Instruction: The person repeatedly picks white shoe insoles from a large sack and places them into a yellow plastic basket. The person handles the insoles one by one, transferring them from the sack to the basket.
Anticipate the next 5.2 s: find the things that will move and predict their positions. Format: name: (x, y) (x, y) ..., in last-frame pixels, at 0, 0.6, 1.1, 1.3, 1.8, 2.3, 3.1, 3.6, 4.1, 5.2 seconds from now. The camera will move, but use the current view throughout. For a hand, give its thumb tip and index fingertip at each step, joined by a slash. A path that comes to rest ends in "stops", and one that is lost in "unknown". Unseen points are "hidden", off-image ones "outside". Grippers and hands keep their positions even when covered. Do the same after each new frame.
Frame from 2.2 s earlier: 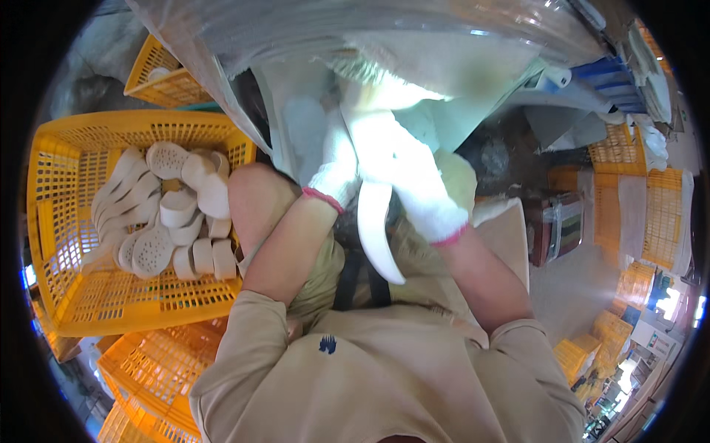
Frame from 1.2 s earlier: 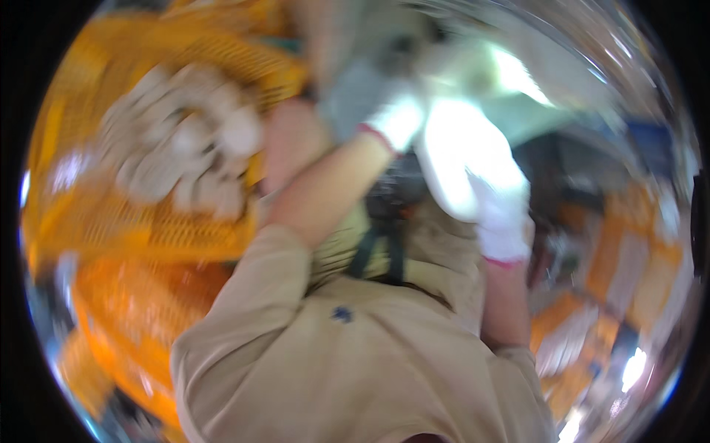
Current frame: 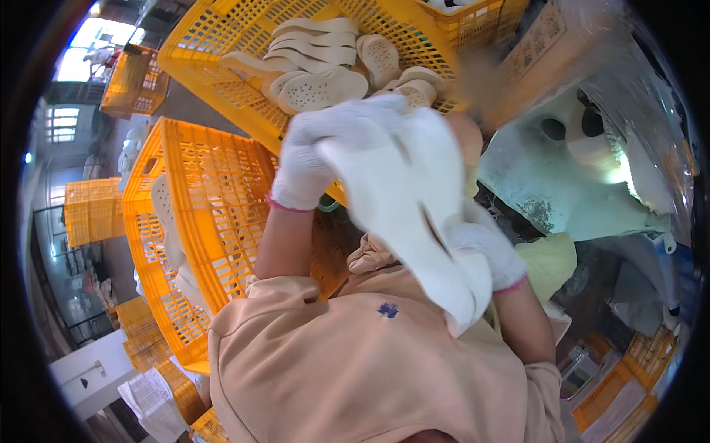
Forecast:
white shoe sole: (444, 210) (550, 289) (603, 224) (575, 183) (603, 202) (581, 215) (554, 185) (534, 215) (552, 176) (549, 243)
white shoe sole: (390, 216) (351, 64) stops
left hand: (363, 156)/(385, 136) (528, 222)/(536, 196) (592, 215)/(592, 203) (555, 171)/(552, 158) (604, 179)/(597, 179) (586, 199)/(589, 198) (540, 157)/(556, 166) (548, 158)/(561, 179) (538, 132)/(555, 150) (549, 162)/(563, 170)
right hand: (440, 231)/(424, 188) (562, 279)/(535, 259) (597, 254)/(618, 246) (601, 195)/(605, 190) (604, 208)/(630, 219) (584, 246)/(591, 227) (543, 178)/(550, 175) (516, 222)/(532, 213) (543, 182)/(555, 181) (532, 287)/(534, 275)

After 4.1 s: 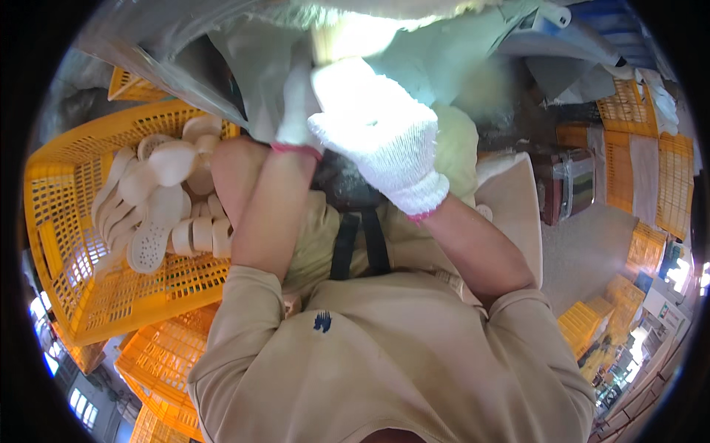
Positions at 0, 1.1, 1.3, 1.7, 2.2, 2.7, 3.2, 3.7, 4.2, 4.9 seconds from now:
white shoe sole: (346, 94) (415, 148) (414, 121) hidden hidden hidden hidden hidden hidden hidden
white shoe sole: (160, 168) (160, 168) (163, 164) (171, 156) (355, 120) (440, 62) (446, 78) (419, 104) (350, 76) (372, 105)
left hand: (299, 69)/(335, 60) (344, 75)/(368, 63) (353, 91)/(341, 77) (150, 174)/(161, 163) (344, 181)/(373, 186) (432, 60)/(425, 44) (416, 45)/(426, 47) (404, 71)/(402, 65) (327, 58)/(356, 59) (331, 27)/(354, 41)
right hand: (329, 122)/(342, 105) (435, 212)/(429, 193) (442, 170)/(440, 155) (517, 224)/(523, 213) (349, 192)/(338, 134) (473, 110)/(486, 71) (461, 88)/(497, 58) (419, 79)/(425, 40) (354, 112)/(335, 82) (336, 116)/(327, 107)

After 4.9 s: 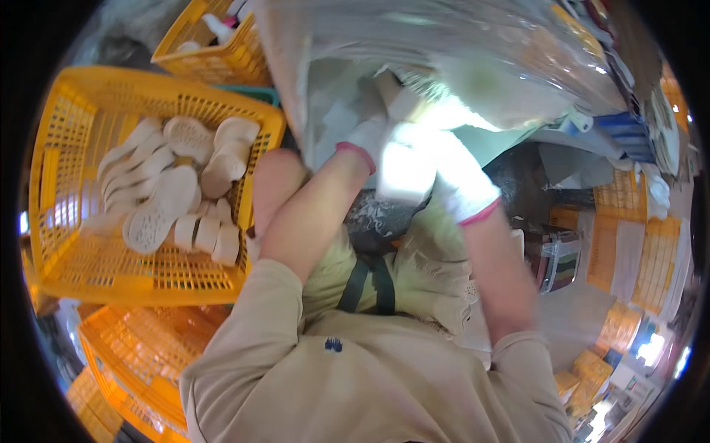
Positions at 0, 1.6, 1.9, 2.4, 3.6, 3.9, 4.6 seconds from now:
white shoe sole: (405, 161) (416, 178) (445, 209) hidden hidden hidden hidden
white shoe sole: (222, 172) (222, 172) (222, 172) (221, 159) (390, 175) (475, 144) (450, 159)
left hand: (397, 80)/(413, 100) (375, 110)/(398, 118) (402, 125)/(417, 122) (227, 143)/(216, 136) (406, 149)/(396, 129) (494, 135)/(482, 115) (439, 123)/(457, 135)
right hand: (395, 167)/(385, 156) (402, 210)/(400, 183) (459, 267)/(450, 250) (496, 310)/(503, 297) (450, 123)/(455, 111) (494, 160)/(524, 139) (467, 201)/(456, 188)

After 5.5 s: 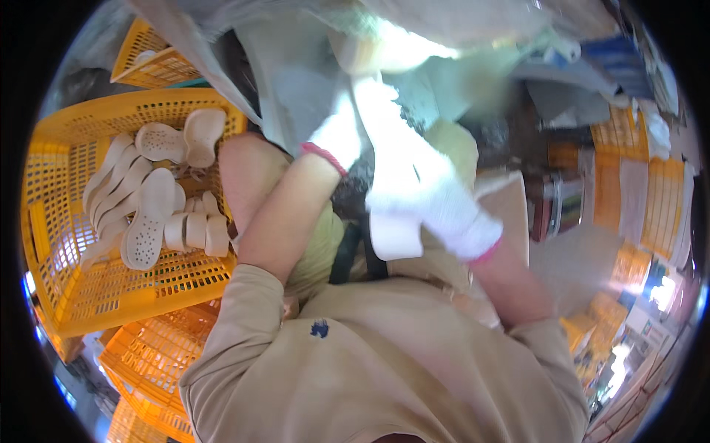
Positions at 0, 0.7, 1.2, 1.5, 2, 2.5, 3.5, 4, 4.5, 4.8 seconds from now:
white shoe sole: (390, 172) (363, 93) (363, 109) (381, 160) (398, 144) (457, 156) hidden hidden hidden hidden
white shoe sole: (202, 135) (202, 135) (202, 135) (202, 135) (202, 135) (202, 135) (438, 150) (368, 129) (386, 64) (376, 50)
left hand: (358, 66)/(384, 80) (321, 55)/(346, 60) (340, 71)/(378, 70) (327, 76)/(368, 79) (351, 89)/(388, 84) (380, 122)/(390, 113) (423, 114)/(428, 109) (389, 104)/(378, 92) (393, 52)/(402, 56) (397, 57)/(408, 59)
right hand: (366, 143)/(362, 95) (346, 117)/(348, 100) (348, 131)/(353, 110) (368, 170)/(364, 145) (410, 218)/(416, 189) (462, 207)/(460, 192) (473, 219)/(491, 189) (426, 65)/(425, 58) (440, 62)/(453, 61) (427, 107)/(437, 76)

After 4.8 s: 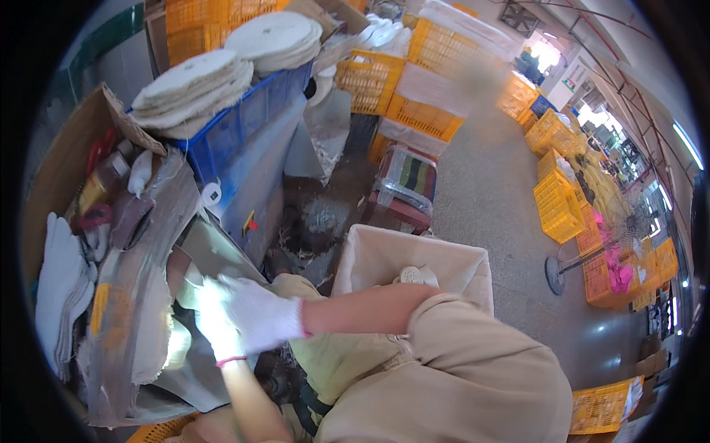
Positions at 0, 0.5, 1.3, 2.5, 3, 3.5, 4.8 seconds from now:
white shoe sole: (200, 293) (231, 325) (244, 329) (273, 346) (235, 317) (267, 331) hidden
left hand: (204, 296)/(211, 285) (198, 332)/(209, 320) (176, 333)/(189, 316) (180, 350)/(198, 325) (190, 342)/(196, 324) (228, 344)/(225, 340) outside
right hand: (228, 326)/(210, 307) (218, 373)/(202, 368) (238, 374)/(230, 364) (218, 375)/(208, 368) (238, 382)/(229, 373) (305, 325)/(289, 312) (254, 415)/(239, 400)

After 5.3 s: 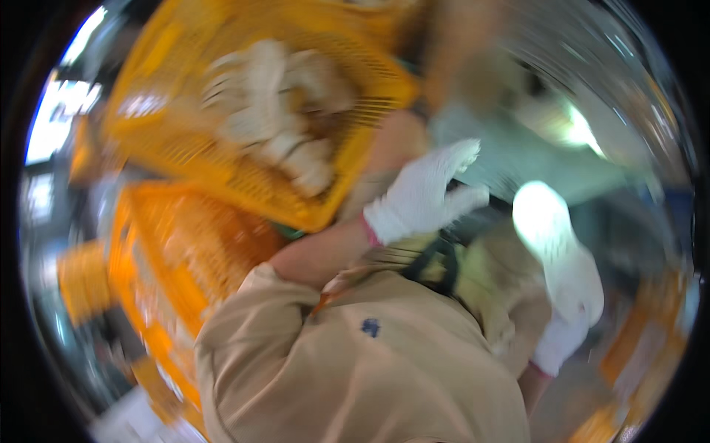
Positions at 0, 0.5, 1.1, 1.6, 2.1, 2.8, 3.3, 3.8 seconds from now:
white shoe sole: (557, 253) (569, 163) (582, 177) (563, 184) (510, 142) (493, 179) (510, 149) (496, 203)
left hand: (476, 196)/(475, 148) (562, 156)/(556, 150) (575, 144)/(575, 149) (556, 158)/(554, 155) (495, 117)/(504, 127) (511, 108)/(525, 122) (495, 110)/(509, 118) (490, 112)/(514, 126)
right hand: (572, 287)/(573, 273) (581, 187)/(600, 174) (588, 187)/(607, 189) (560, 197)/(570, 177) (514, 166)/(512, 145) (495, 163)/(499, 145) (496, 156)/(506, 145) (488, 156)/(498, 145)

